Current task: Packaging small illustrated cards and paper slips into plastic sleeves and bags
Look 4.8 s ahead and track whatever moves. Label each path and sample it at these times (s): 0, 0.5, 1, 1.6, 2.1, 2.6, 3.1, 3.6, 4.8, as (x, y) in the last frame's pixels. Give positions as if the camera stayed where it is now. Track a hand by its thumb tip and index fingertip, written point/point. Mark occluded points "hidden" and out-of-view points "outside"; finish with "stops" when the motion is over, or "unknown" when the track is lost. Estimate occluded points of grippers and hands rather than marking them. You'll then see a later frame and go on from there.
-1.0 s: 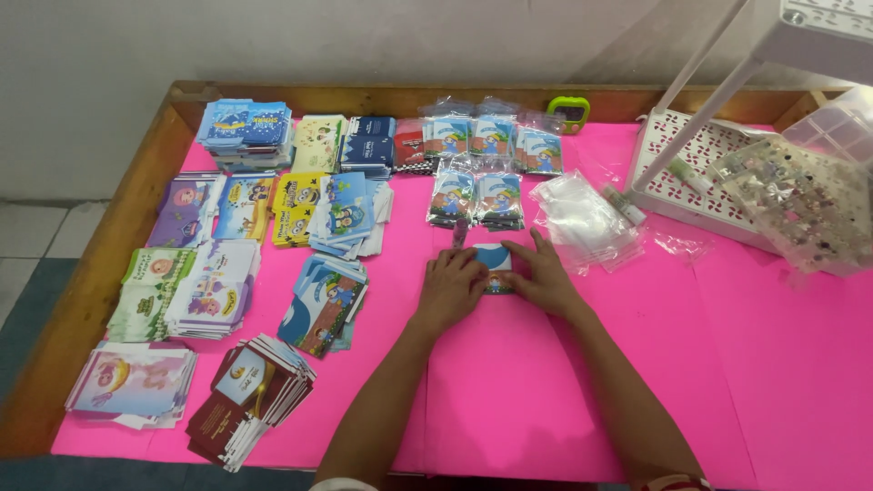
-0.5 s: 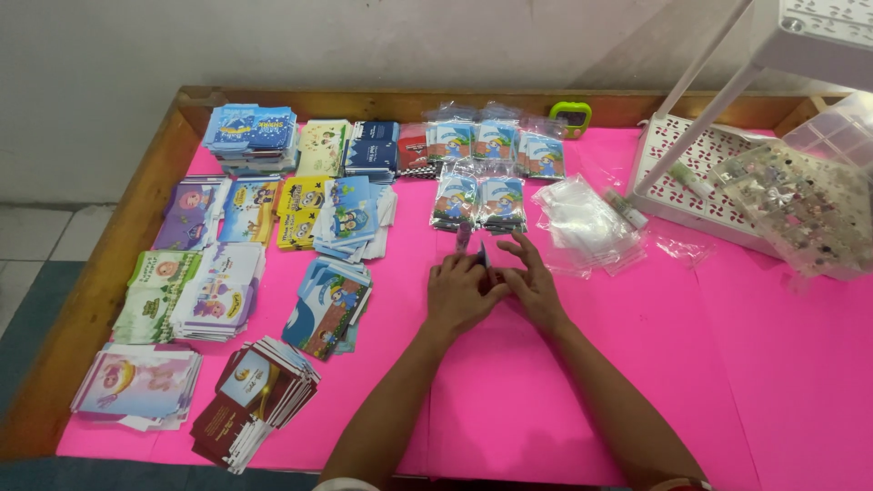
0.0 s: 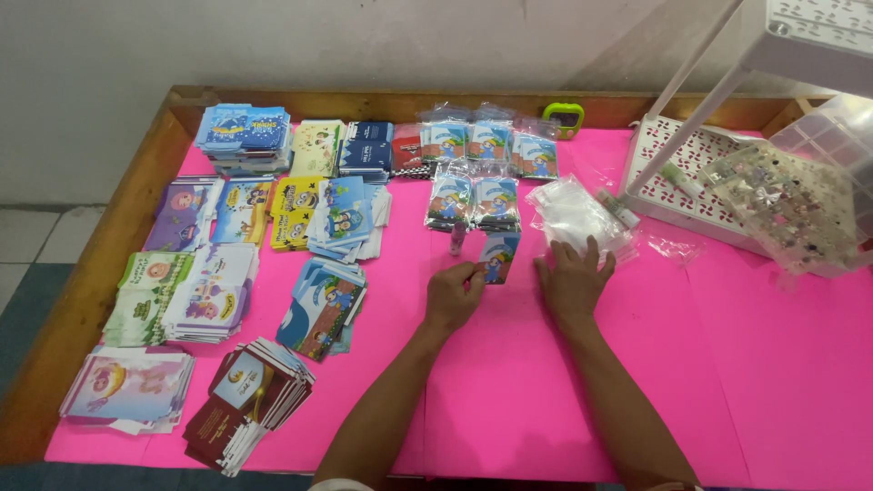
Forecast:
blue cartoon illustrated card: (499, 256) (488, 257) (487, 255) (492, 263) (498, 276) (497, 271) (490, 258) (485, 274) (483, 277)
clear plastic sleeve: hidden hidden (493, 287) (496, 293) (494, 288) (502, 296) (527, 316) (531, 321) (530, 328)
left hand: (481, 277)/(482, 276) (474, 276)/(480, 234) (483, 269)/(492, 269) (493, 278)/(496, 278) (492, 286)/(493, 286) (495, 288)/(493, 287) (480, 277)/(486, 251) (484, 278)/(474, 257) (469, 263)/(464, 256)
right hand: (539, 257)/(553, 243) (551, 246)/(549, 244) (479, 301)/(485, 283) (513, 268)/(515, 262) (536, 256)/(582, 230) (501, 279)/(502, 258) (520, 275)/(521, 269) (515, 294)/(512, 280) (508, 293)/(510, 284)

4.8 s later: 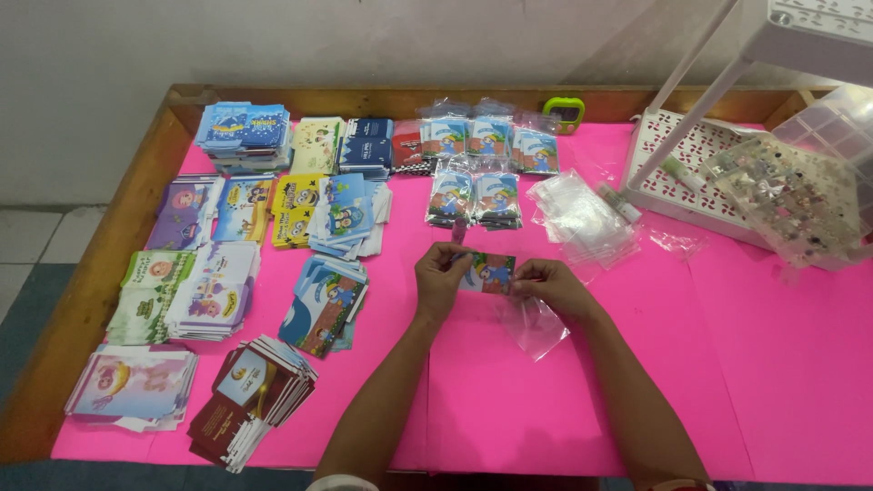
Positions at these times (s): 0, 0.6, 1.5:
blue cartoon illustrated card: (486, 273) (489, 279) (500, 260)
clear plastic sleeve: (533, 323) (528, 315) (518, 298)
left hand: (471, 259)/(467, 253) (480, 264)/(476, 255) (482, 260)/(479, 239)
right hand: (511, 289)/(512, 279) (508, 287)/(510, 279) (515, 261)/(521, 248)

